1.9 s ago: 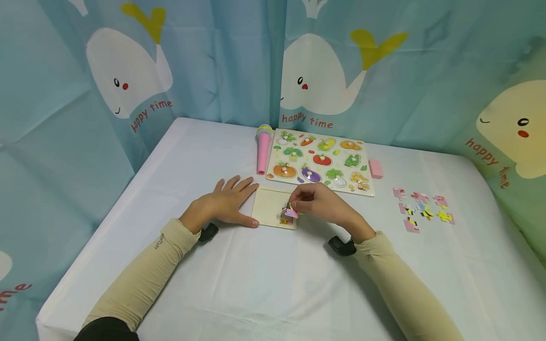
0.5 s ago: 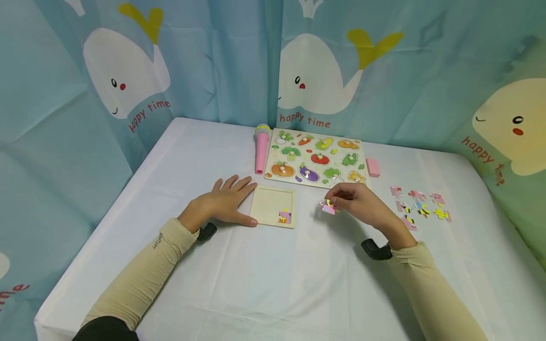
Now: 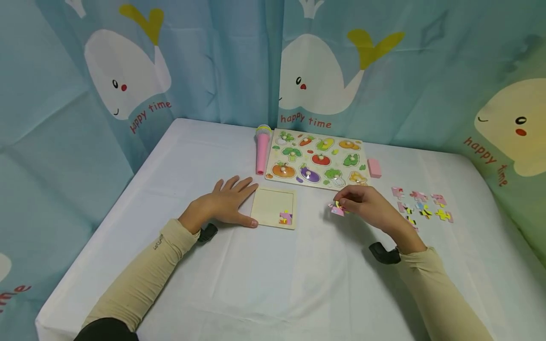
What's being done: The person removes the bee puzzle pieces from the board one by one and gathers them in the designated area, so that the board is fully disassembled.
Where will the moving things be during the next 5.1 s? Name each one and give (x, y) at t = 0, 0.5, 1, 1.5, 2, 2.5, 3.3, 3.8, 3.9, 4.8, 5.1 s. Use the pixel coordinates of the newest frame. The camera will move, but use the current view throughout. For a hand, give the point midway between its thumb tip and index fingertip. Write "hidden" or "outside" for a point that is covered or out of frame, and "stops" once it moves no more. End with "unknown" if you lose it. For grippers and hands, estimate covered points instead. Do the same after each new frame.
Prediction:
pink puzzle piece with bee stripes: (337, 209) (342, 208) (351, 208) (371, 208) (392, 206) (411, 210) (427, 217) (435, 222) (435, 222) (434, 228) (434, 229)
right hand: (348, 202) (353, 201) (363, 200) (383, 200) (404, 197) (424, 201) (441, 209) (448, 216) (448, 218) (444, 220) (442, 214)

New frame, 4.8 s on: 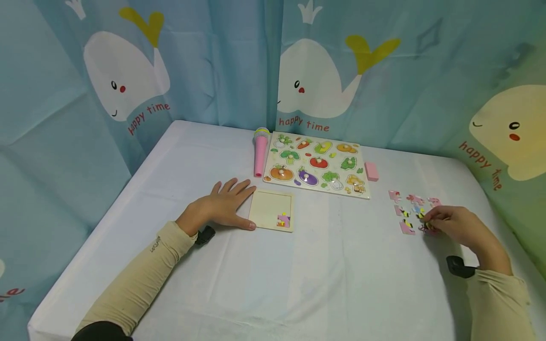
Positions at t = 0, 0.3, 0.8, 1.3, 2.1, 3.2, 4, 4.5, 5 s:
right hand: (440, 222) (438, 217) (408, 201) (367, 198) (331, 203) (300, 215) (292, 219) (293, 215) (295, 213)

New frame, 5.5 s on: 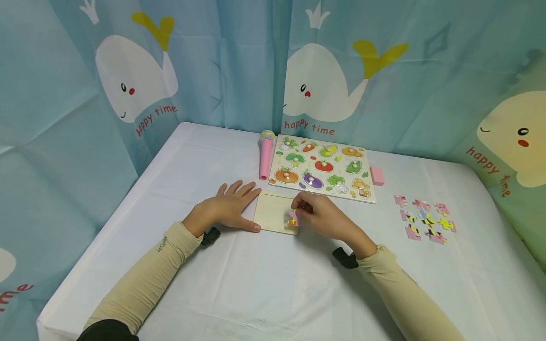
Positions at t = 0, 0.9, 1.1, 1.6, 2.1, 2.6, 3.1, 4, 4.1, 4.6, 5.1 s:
pink puzzle piece with orange patch: (292, 219) (313, 216) (317, 217) (328, 216) (340, 212) (363, 207) (377, 207) (399, 208) (402, 210) (416, 215) (422, 218)
right hand: (306, 212) (327, 210) (331, 210) (342, 209) (354, 205) (376, 199) (392, 198) (414, 200) (417, 201) (429, 206) (435, 210)

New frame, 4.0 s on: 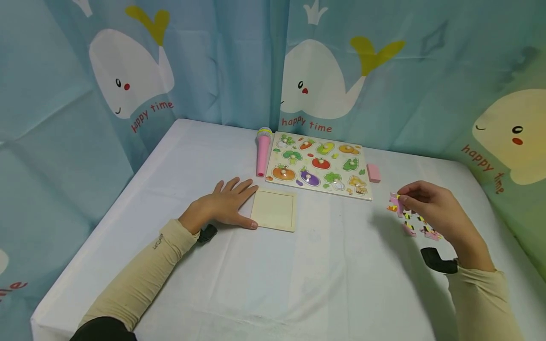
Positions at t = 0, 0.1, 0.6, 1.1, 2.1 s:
pink puzzle piece with orange patch: (395, 206) (398, 207) (411, 213) (417, 215) (420, 217)
right hand: (410, 197) (413, 199) (424, 204) (431, 208) (430, 210)

